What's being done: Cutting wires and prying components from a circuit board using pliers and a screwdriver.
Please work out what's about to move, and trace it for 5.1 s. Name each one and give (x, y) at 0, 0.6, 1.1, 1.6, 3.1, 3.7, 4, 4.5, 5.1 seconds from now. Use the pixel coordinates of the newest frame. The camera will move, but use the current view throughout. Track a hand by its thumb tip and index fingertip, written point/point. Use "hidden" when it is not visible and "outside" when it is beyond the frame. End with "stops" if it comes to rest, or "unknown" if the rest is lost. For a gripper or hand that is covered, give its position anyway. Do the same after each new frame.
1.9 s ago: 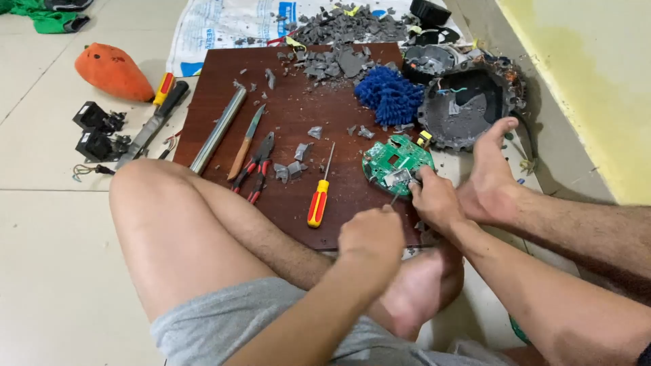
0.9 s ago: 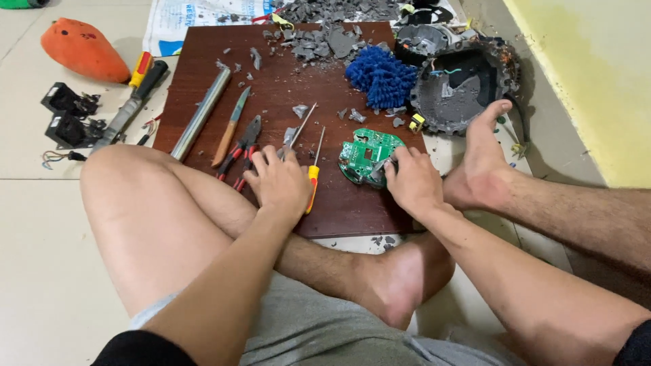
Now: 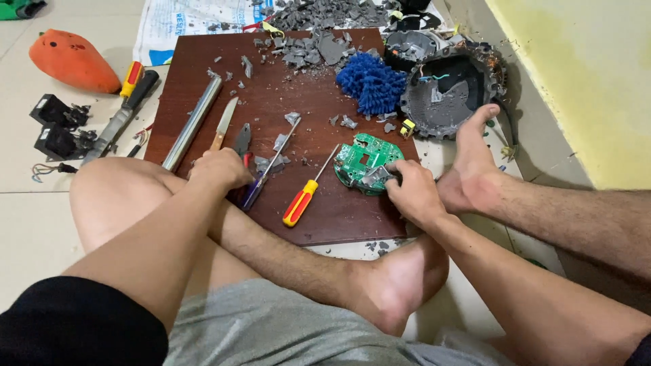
red and black pliers: (240, 156) (244, 146) (328, 172) (332, 182) (351, 193) (272, 176) (280, 182) stops
small silver rectangular component: (376, 177) (377, 176) (376, 177) (377, 178) (379, 169) (390, 144) (400, 142) (400, 149) (517, 31)
left hand: (243, 175)/(228, 172) (243, 158)/(229, 162) (312, 175)/(306, 160) (317, 182)/(311, 166) (341, 217)/(327, 207) (287, 182)/(293, 184) (291, 179)/(291, 182) (294, 180)/(293, 183) (293, 184)/(294, 190)
right hand: (392, 181)/(388, 173) (391, 178)/(390, 171) (390, 181)/(389, 174) (389, 181)/(388, 175) (379, 162)/(384, 160) (393, 149)/(383, 135) (396, 148)/(389, 137) (396, 158)/(382, 144) (452, 99)/(453, 96)

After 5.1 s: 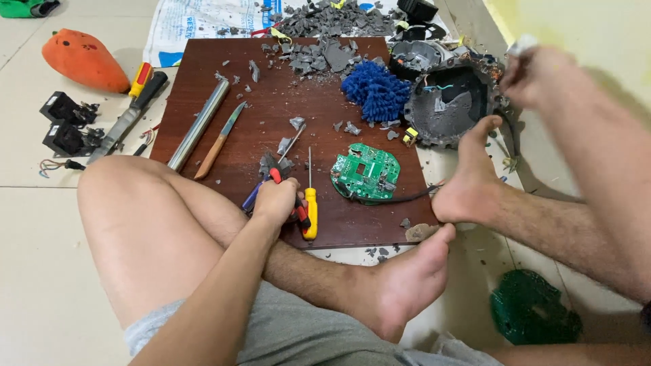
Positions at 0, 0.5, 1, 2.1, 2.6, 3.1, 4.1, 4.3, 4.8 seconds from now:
green circuit board with black cable: (365, 173) (365, 173) (363, 173) (355, 176) (355, 175) (349, 180) (379, 167) stops
red and black pliers: (285, 189) (287, 174) (289, 174) (292, 174) (294, 169) (290, 179) (286, 173) (293, 171) (303, 185)
left hand: (297, 188)/(298, 194) (301, 196)/(276, 178) (306, 198)/(278, 176) (308, 198)/(280, 177) (326, 207)/(309, 194) (329, 210)/(329, 196) (313, 207)/(309, 187) (309, 194)/(297, 178) (311, 197)/(284, 186)
right hand: (456, 110)/(457, 107) (383, 183)/(388, 177) (390, 179)/(389, 185) (391, 184)/(394, 180) (388, 189)/(391, 188) (388, 196)/(387, 191) (391, 186)/(406, 173) (384, 181)/(395, 172) (381, 202)/(382, 167)

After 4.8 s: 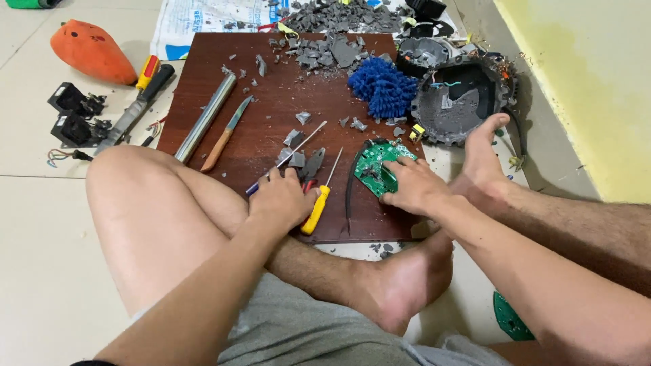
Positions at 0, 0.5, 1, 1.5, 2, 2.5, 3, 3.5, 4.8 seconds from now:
green circuit board with black cable: (384, 167) (393, 171) (397, 171) (401, 170) (401, 172) (403, 182) (403, 182) (403, 182) (399, 176)
red and black pliers: (306, 180) (304, 178) (339, 181) (359, 187) (354, 206) (353, 192) (297, 192) (310, 199) (342, 178)
left hand: (314, 192)/(287, 180) (294, 190)/(286, 185) (332, 187)/(329, 165) (352, 193)/(349, 199) (362, 208)/(356, 222) (343, 215)/(336, 203) (302, 188)/(297, 191) (316, 197)/(324, 202) (339, 180)/(333, 168)
right hand: (385, 198)/(386, 164) (391, 200)/(406, 176) (389, 199)/(408, 178) (391, 199)/(409, 178) (394, 202)/(411, 177) (382, 184)/(378, 170) (401, 167)/(399, 169) (458, 39)/(449, 53) (397, 180)/(399, 174)

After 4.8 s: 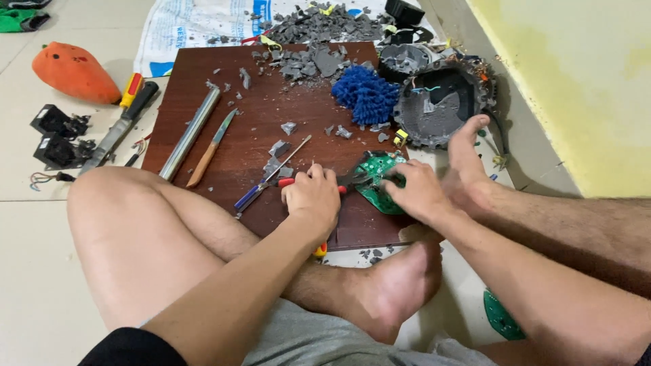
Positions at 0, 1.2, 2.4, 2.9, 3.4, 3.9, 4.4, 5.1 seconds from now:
green circuit board with black cable: (382, 180) (385, 182) (377, 216) stops
red and black pliers: (331, 184) (345, 212) (314, 217) (311, 205) (320, 201) (321, 185) (313, 187) (305, 215)
left hand: (328, 186)/(321, 174) (355, 204)/(358, 215) (322, 212)/(327, 212) (322, 205)/(323, 202) (335, 210)/(335, 209) (335, 196)/(339, 192) (324, 194)/(329, 192) (321, 222)/(322, 219)
right hand: (385, 183)/(387, 177) (381, 201)/(385, 187) (392, 123)/(386, 122) (379, 160)/(380, 160) (370, 101)/(370, 103) (443, 60)/(445, 60) (452, 46)/(450, 46) (374, 143)/(375, 147)

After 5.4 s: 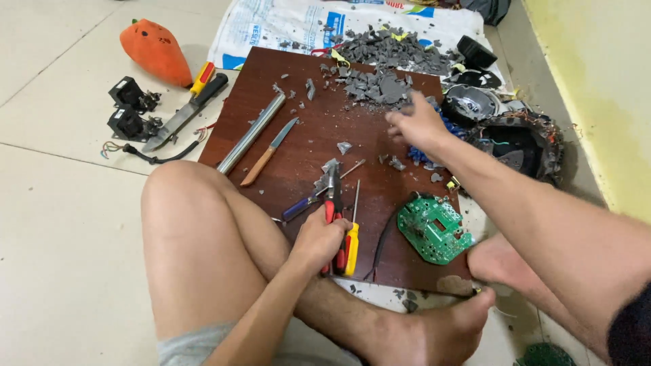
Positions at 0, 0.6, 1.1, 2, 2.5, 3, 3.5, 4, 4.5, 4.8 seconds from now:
green circuit board with black cable: (432, 229) (414, 198) (422, 196) (413, 202) (425, 198) (435, 195) (442, 192) (430, 194) (418, 198) (419, 198)
blue-handled screwdriver: (316, 195) (316, 195) (316, 195) (316, 195) (316, 195) (316, 195) (316, 195) (321, 178) (363, 239) (377, 210)
red and black pliers: (334, 213) (338, 204) (305, 176) (281, 174) (281, 174) (289, 169) (209, 155) (231, 152) stops
yellow and red screwdriver: (352, 237) (352, 237) (352, 237) (357, 239) (310, 179) (248, 160) stops
left hand: (349, 222)/(343, 221) (333, 214)/(326, 195) (303, 185)/(287, 176) (352, 253)/(349, 241) (301, 190)/(300, 187) (290, 188)/(280, 170) (250, 154)/(241, 145) (310, 195)/(300, 191) (353, 277)/(354, 238) (371, 239)/(370, 217)
right hand: (387, 117)/(409, 100) (393, 217)/(408, 195) (382, 220)/(405, 197) (385, 221)/(401, 190) (382, 219)/(401, 190) (383, 219)/(402, 191) (384, 220)/(402, 191) (383, 219)/(401, 189) (386, 220)/(402, 189) (386, 223)/(401, 190)

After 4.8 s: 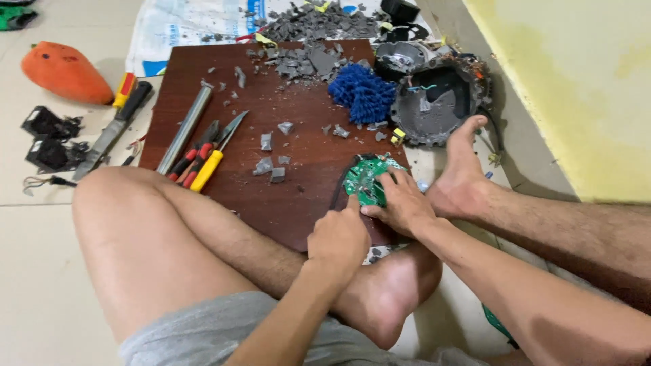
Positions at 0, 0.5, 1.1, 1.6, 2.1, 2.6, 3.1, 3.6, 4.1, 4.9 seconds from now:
blue-handled screwdriver: (354, 199) (349, 226) (337, 231) (338, 212) (348, 219) (340, 217) (345, 233) (342, 234) (342, 206) (332, 224)
left hand: (352, 229)/(350, 208) (346, 267)/(344, 231) (342, 260)/(337, 236) (340, 248)/(336, 219) (344, 253)/(343, 224) (338, 240)/(341, 221) (340, 272)/(341, 235) (341, 272)/(337, 239) (343, 234)/(345, 210) (334, 242)/(342, 230)
right hand: (368, 212)/(381, 178) (370, 211)/(383, 177) (361, 208)/(388, 185) (355, 209)/(385, 191) (359, 205)/(390, 184) (362, 217)/(382, 179) (368, 217)/(380, 179) (370, 217)/(384, 179) (376, 212)/(384, 181) (382, 206)/(400, 158)

